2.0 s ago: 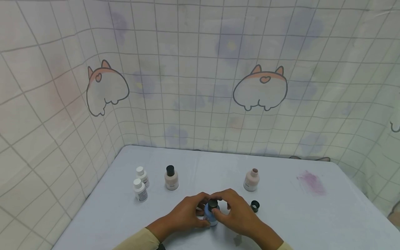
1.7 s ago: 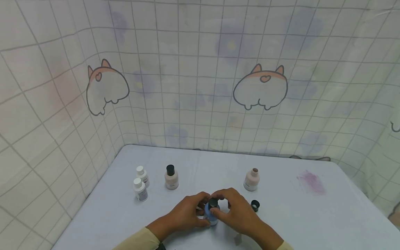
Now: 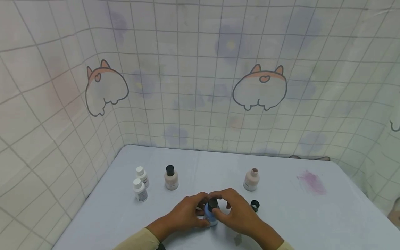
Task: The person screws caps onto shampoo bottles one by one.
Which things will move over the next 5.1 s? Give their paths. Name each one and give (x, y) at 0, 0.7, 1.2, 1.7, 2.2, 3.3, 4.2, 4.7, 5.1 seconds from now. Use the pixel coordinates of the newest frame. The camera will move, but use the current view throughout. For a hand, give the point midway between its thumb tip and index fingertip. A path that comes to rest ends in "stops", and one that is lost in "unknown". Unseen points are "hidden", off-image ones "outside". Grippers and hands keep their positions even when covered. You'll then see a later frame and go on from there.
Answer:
blue shampoo bottle: (211, 215) (211, 215) (211, 215) (211, 216) (211, 215) (211, 207) (209, 197) (207, 190) (206, 188)
black bottle cap: (213, 203) (213, 203) (213, 203) (213, 204) (213, 203) (212, 196) (209, 187) (208, 181) (207, 178)
left hand: (211, 208) (211, 209) (210, 209) (211, 208) (211, 209) (210, 201) (207, 192) (206, 187) (205, 184)
right hand: (211, 199) (210, 200) (211, 200) (210, 201) (210, 201) (217, 199) (223, 199) (226, 198) (228, 198)

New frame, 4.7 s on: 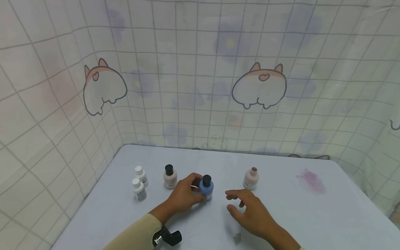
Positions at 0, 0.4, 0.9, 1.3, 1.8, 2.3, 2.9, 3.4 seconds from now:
blue shampoo bottle: (206, 190) (205, 187) (205, 183) (204, 181) stops
black bottle cap: (207, 180) (206, 177) (205, 174) (204, 172) stops
left hand: (205, 186) (204, 183) (203, 180) (202, 179) (204, 177) (203, 176) (203, 175) (205, 169)
right hand: (225, 197) (227, 197) (228, 197) (230, 197) (234, 197) (238, 198) (243, 198) (247, 198)

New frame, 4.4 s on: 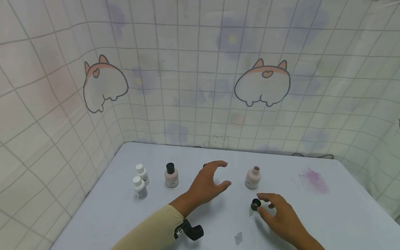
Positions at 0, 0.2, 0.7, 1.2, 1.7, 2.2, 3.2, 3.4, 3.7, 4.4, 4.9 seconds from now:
left hand: (227, 171) (231, 174) (236, 176) (239, 175) (243, 176) (245, 174) (248, 173) (249, 174) (250, 174) (249, 176) (247, 180)

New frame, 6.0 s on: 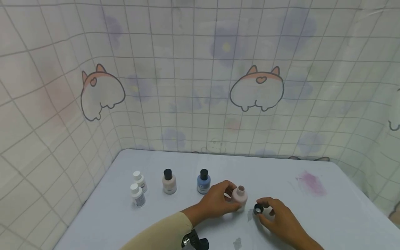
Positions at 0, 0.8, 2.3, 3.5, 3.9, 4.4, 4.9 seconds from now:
pink shampoo bottle: (239, 197) (232, 206) (225, 214) stops
black bottle cap: (258, 208) (255, 210) (247, 210) (236, 208) (236, 205) (235, 202) (230, 202)
left hand: (238, 194) (230, 201) (223, 210) stops
right hand: (255, 205) (251, 207) (243, 207) (233, 205) (233, 203) (231, 199) (226, 197)

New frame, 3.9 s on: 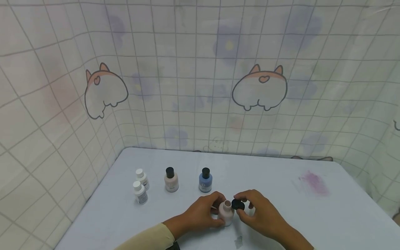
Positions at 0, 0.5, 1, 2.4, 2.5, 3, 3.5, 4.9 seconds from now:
black bottle cap: (238, 204) (236, 201) (231, 201) (228, 202) stops
right hand: (234, 202) (232, 198) (227, 197) (223, 199) stops

